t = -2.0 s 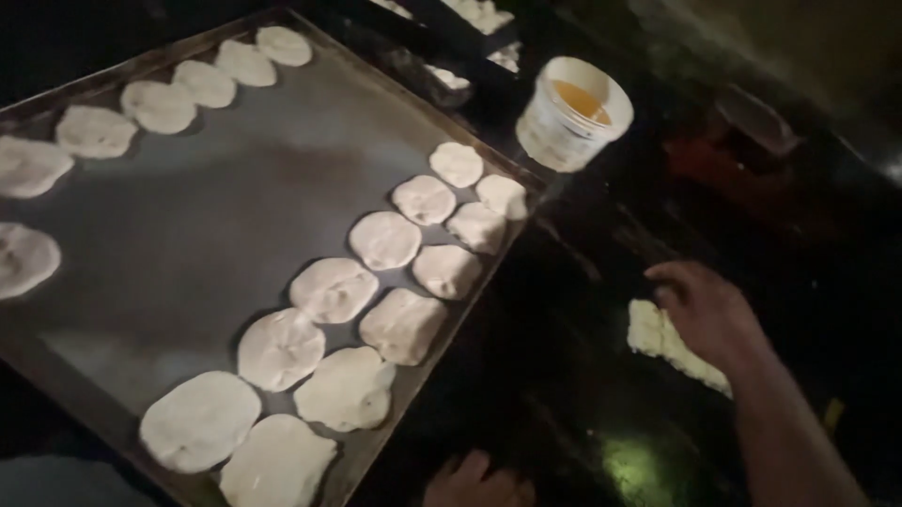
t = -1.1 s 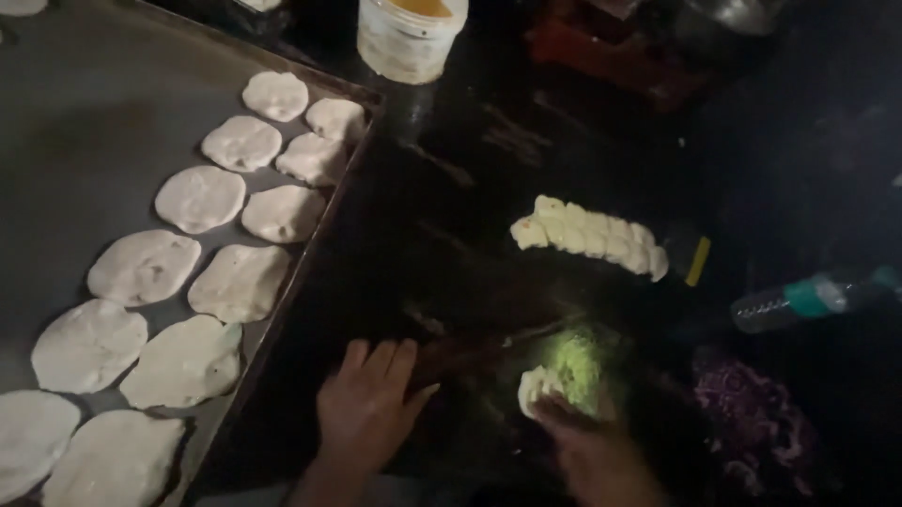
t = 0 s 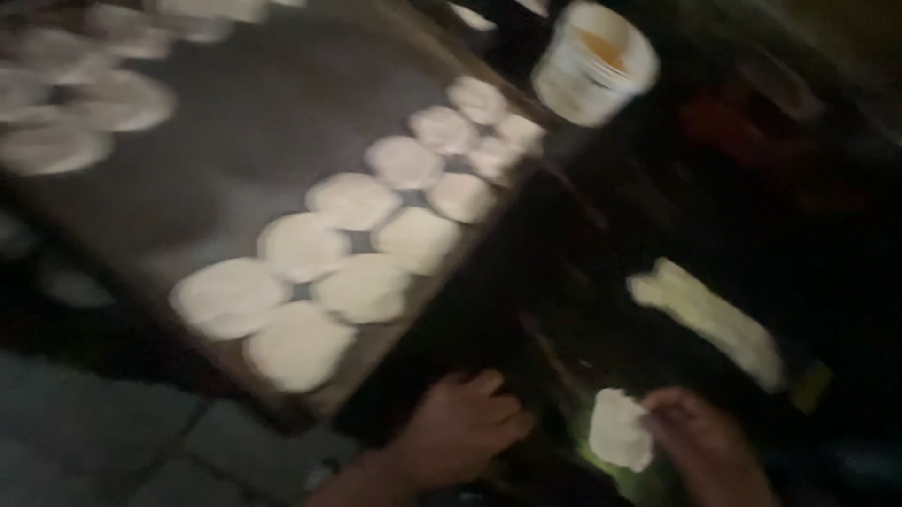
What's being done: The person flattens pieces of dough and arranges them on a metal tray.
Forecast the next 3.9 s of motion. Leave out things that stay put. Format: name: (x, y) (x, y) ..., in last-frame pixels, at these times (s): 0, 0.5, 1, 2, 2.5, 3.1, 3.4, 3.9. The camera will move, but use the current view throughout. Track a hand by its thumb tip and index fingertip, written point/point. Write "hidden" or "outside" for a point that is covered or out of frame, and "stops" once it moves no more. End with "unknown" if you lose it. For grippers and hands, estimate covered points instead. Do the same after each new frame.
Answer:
dark wooden rolling pin: (524, 439) (529, 440) (534, 440) (559, 397) (563, 460) (537, 449) hidden hidden
piece of dough: (620, 430) (159, 253) stops
piece of dough: (644, 289) (644, 289) (644, 289) (621, 463) (626, 455) (630, 449) (288, 198) (258, 219)
left hand: (498, 462)/(527, 426) (147, 160)/(207, 170) (486, 441)/(500, 405) (528, 429)/(529, 373) (555, 489)/(577, 432) (513, 463)/(526, 444) (512, 408)/(534, 384) (499, 462)/(510, 436)
right hand: (640, 410)/(640, 411) (242, 236)/(215, 226) (587, 321)/(577, 298) outside/(631, 485) (684, 484)/(667, 475) (656, 432)/(660, 429) (300, 224)/(295, 212) (542, 288)/(527, 276)

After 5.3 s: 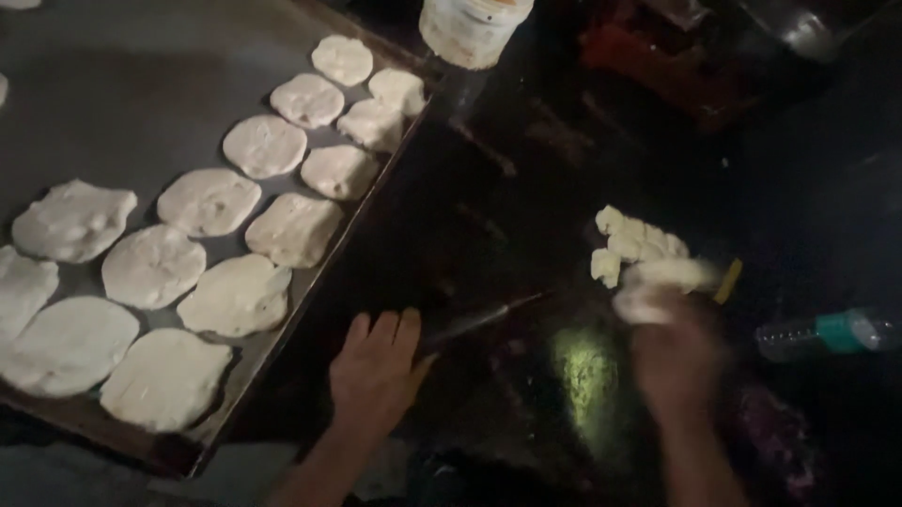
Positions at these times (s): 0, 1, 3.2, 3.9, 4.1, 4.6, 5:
dark wooden rolling pin: (434, 339) (520, 395) (480, 401) (440, 348) (436, 346) (504, 383) (472, 433)
piece of dough: (643, 301) (117, 174) stops
piece of dough: hidden (579, 308) (579, 308) (558, 404) (549, 404) (547, 433) (548, 405)
left hand: (429, 360)/(413, 308) (482, 418)/(489, 360) (437, 404)/(441, 388) (425, 386)/(408, 326) (418, 385)/(404, 325) (514, 424)/(500, 359) (455, 467)/(482, 420)
right hand: (646, 326)/(642, 308) (634, 413)/(627, 404) (486, 229)/(486, 219) (568, 431)/(561, 367) (577, 462)/(556, 406) (627, 398)/(620, 390) (564, 402)/(568, 375)

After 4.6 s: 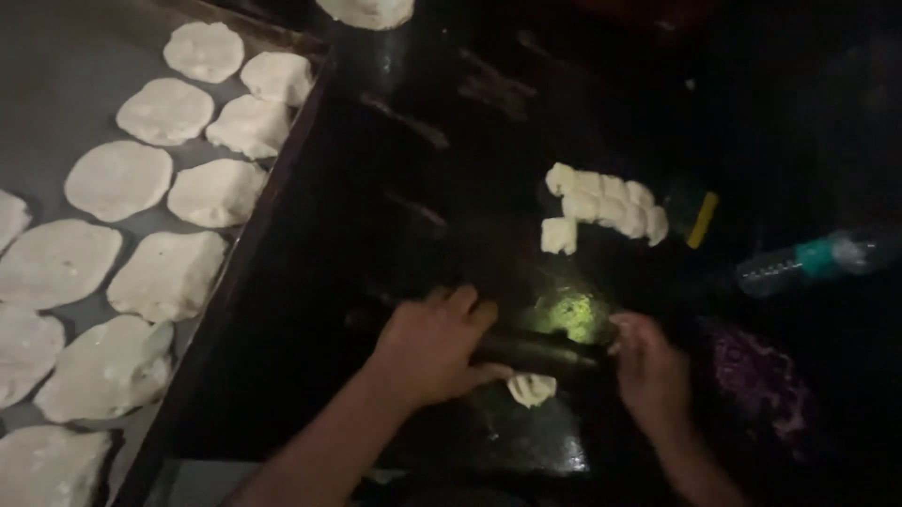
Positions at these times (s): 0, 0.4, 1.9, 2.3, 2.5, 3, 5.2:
dark wooden rolling pin: (486, 342) (454, 401) (466, 382) (417, 366) (405, 338) (466, 345) hidden
piece of dough: (531, 387) (532, 357) (45, 149) stops
piece of dough: (558, 235) (558, 235) (558, 235) (597, 289) (527, 356) (36, 93) (36, 93)
left hand: (497, 384)/(476, 320) (442, 437)/(462, 386) (428, 440)/(427, 408) (412, 401)/(393, 342) (404, 372)/(376, 318) (445, 373)/(428, 309) (408, 406)/(405, 390)
right hand: (614, 335)/(607, 327) (552, 350)/(552, 322) (417, 95)/(411, 75) (609, 291)/(607, 252) (554, 360)/(545, 326) (619, 361)/(603, 338) (546, 245)/(535, 230)

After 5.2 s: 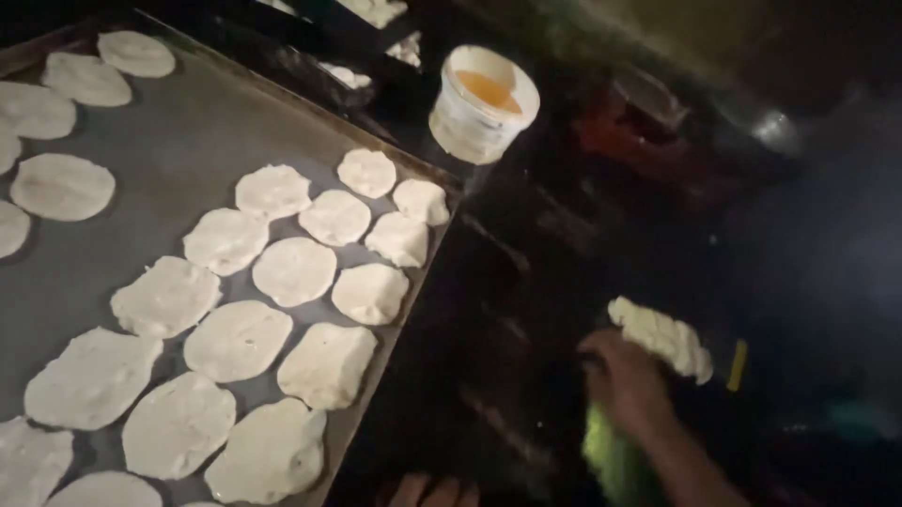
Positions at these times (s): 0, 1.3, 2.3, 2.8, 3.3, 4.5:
dark wooden rolling pin: hidden (551, 467) (485, 501) hidden hidden (546, 474)
piece of dough: hidden outside (443, 353) (304, 155) stops
piece of dough: (620, 310) (620, 310) (620, 310) (619, 308) (617, 305) outside
left hand: (472, 506)/(469, 489) outside/(533, 442) (465, 505)/(456, 500) unknown
right hand: (599, 362)/(589, 346) (680, 467)/(666, 459) (482, 324)/(471, 303) (402, 195)/(382, 170) (621, 318)/(617, 286) (661, 480)/(647, 471)

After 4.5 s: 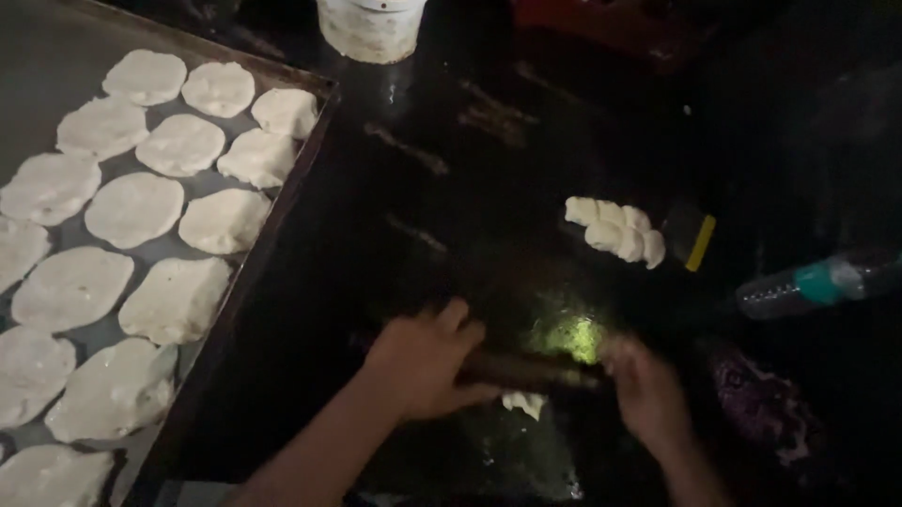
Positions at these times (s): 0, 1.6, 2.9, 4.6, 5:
dark wooden rolling pin: (490, 366) hidden (384, 374) hidden hidden
piece of dough: hidden hidden (492, 400) outside outside
left hand: (488, 386)/(466, 335) (430, 403)/(426, 399) (365, 407)/(339, 357) unknown
right hand: (613, 355)/(603, 349) (130, 390)/(45, 403) (501, 460)/(503, 393) outside (286, 264)/(264, 249)

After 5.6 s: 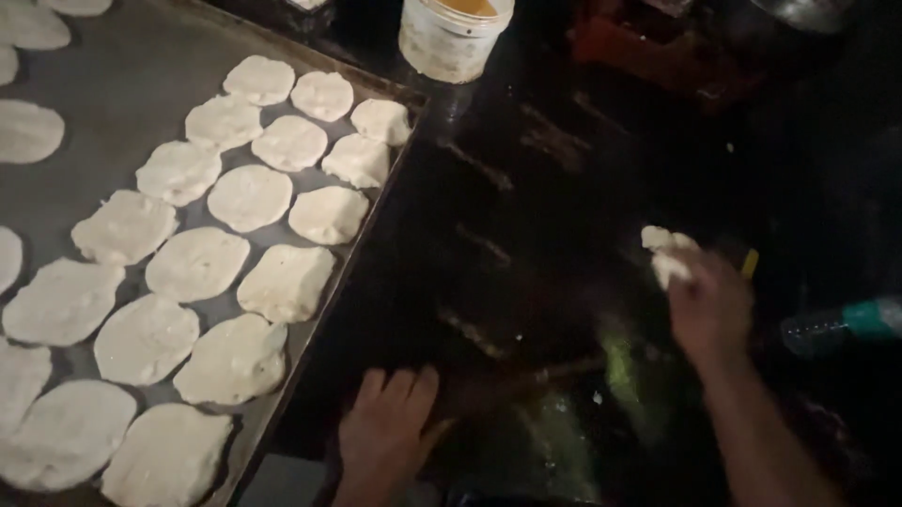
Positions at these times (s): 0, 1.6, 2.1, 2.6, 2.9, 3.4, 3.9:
dark wooden rolling pin: (482, 394) (480, 452) (490, 436) (498, 423) (502, 417) (446, 360) (501, 396)
piece of dough: (669, 268) (572, 393) outside (18, 206) stops
piece of dough: hidden hidden hidden hidden hidden (569, 383) (565, 418)
left hand: (445, 434)/(438, 371) (463, 464)/(479, 426) (487, 380)/(484, 364) unknown
right hand: (667, 278)/(661, 254) (589, 385)/(595, 377) (73, 149)/(54, 126) (406, 159)/(394, 147) (624, 277)/(618, 245) (594, 390)/(592, 341) (642, 435)/(620, 412)

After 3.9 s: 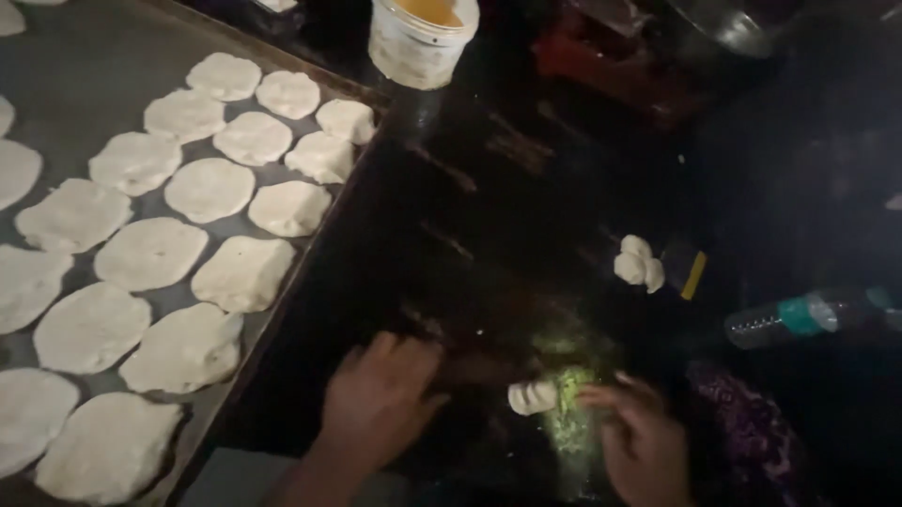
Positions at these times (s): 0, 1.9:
left hand: (445, 402)/(441, 344) (452, 413)/(446, 409)
right hand: (603, 410)/(583, 390) (382, 207)/(367, 202)

